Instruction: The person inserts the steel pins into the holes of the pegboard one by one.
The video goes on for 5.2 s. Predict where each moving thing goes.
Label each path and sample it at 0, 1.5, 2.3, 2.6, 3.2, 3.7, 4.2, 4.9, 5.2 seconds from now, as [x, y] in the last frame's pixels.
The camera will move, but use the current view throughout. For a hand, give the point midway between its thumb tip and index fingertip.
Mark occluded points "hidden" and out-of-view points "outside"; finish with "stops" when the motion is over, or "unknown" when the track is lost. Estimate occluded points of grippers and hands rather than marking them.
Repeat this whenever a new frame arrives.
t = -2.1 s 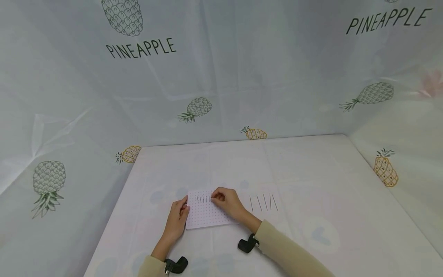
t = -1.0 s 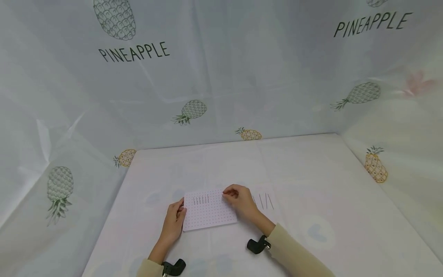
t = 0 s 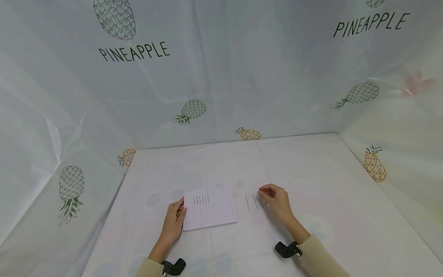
thin steel pin: [271, 201] [271, 201] [272, 200] [272, 200] [272, 200] [272, 198] [270, 198] [262, 190] [258, 188]
right hand: [261, 195] [275, 204] [276, 203] [276, 204] [275, 205] [276, 203] [274, 201] [265, 194] [261, 191]

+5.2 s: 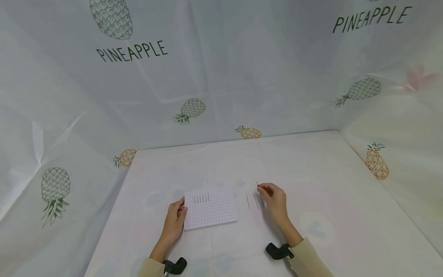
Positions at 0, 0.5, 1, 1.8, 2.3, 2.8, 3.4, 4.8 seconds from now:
thin steel pin: [258, 186] [246, 186] [234, 188] [214, 193] [211, 195] stops
right hand: [261, 190] [248, 189] [235, 192] [215, 196] [211, 198] [210, 200] [212, 200] [256, 192]

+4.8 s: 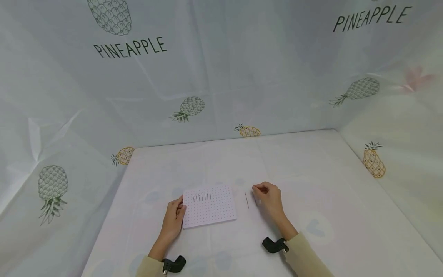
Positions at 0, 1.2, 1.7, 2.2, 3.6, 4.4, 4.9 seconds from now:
thin steel pin: [265, 197] [265, 197] [265, 197] [266, 195] [261, 180] [242, 182] [227, 186]
right hand: [255, 190] [268, 200] [268, 202] [270, 201] [265, 183] [244, 182] [229, 187]

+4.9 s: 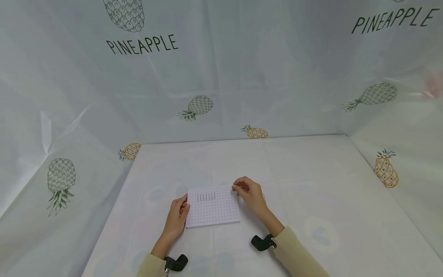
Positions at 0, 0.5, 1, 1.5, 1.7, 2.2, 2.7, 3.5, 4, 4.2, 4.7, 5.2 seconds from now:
thin steel pin: [233, 188] [222, 191] [217, 195] stops
right hand: [234, 188] [223, 193] [218, 197] [218, 199] [220, 199] [232, 194] [253, 192] [268, 201] [267, 204] [267, 205] [269, 206] [272, 203]

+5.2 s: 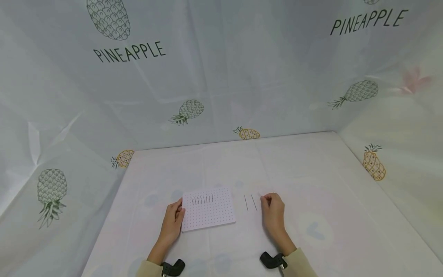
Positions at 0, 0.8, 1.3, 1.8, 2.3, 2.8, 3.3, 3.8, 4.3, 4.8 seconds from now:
thin steel pin: [261, 197] [258, 189] [253, 187] [236, 186] [219, 191] [214, 194] stops
right hand: [266, 201] [261, 193] [254, 189] [238, 188] [221, 193] [214, 197] [214, 200] [218, 198] [234, 192] [250, 194]

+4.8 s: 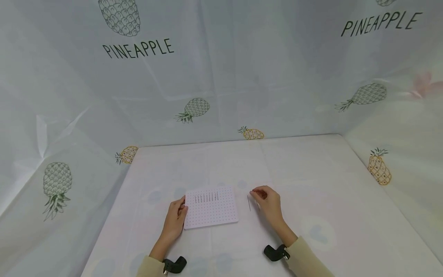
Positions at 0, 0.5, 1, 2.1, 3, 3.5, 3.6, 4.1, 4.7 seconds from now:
thin steel pin: [257, 202] [257, 202] [257, 200] [259, 197] [243, 187] [229, 189] [226, 190] [221, 193] [219, 195]
right hand: [253, 195] [259, 202] [258, 207] [262, 201] [246, 190] [230, 192] [228, 192] [222, 195] [220, 197]

